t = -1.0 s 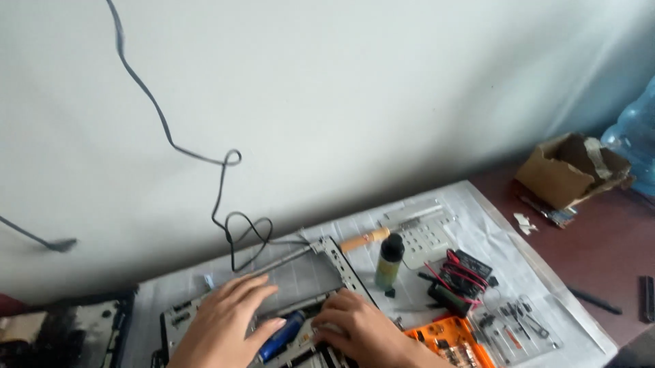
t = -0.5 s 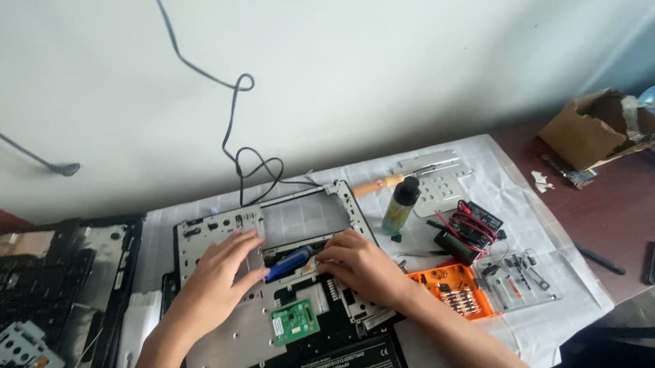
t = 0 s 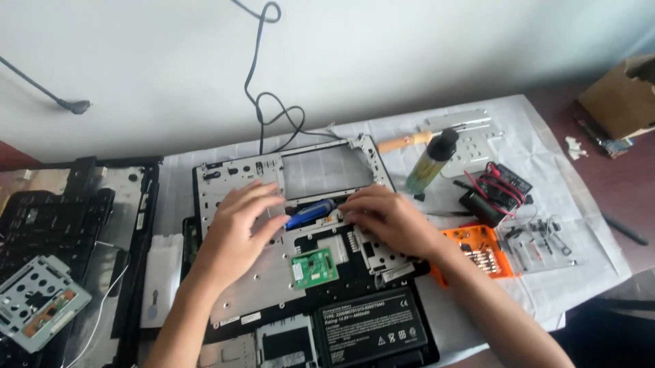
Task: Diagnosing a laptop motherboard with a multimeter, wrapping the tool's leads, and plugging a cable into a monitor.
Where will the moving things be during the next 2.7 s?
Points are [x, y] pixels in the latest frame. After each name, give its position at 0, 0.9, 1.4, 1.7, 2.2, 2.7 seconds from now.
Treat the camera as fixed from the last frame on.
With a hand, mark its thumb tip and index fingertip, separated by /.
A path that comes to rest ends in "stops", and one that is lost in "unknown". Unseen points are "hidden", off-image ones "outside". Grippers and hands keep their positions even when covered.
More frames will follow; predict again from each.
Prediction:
small green circuit board: [313, 268] [319, 265] [243, 238] [220, 253] [220, 246] outside
blue-handled screwdriver: [308, 215] [308, 215] [293, 221] [348, 189] [415, 221] [353, 184]
silver metal laptop frame: [295, 235] [295, 235] [295, 235] [295, 235] [304, 233] [125, 285]
left hand: [285, 216]/[285, 200] [325, 286]/[320, 247] [248, 246]/[254, 235] [223, 248]/[223, 255] [223, 242]/[221, 241] outside
right hand: [348, 217]/[342, 210] [340, 227]/[333, 212] [309, 223]/[294, 212] [362, 197]/[353, 183] [397, 223]/[404, 238] [338, 198]/[327, 183]

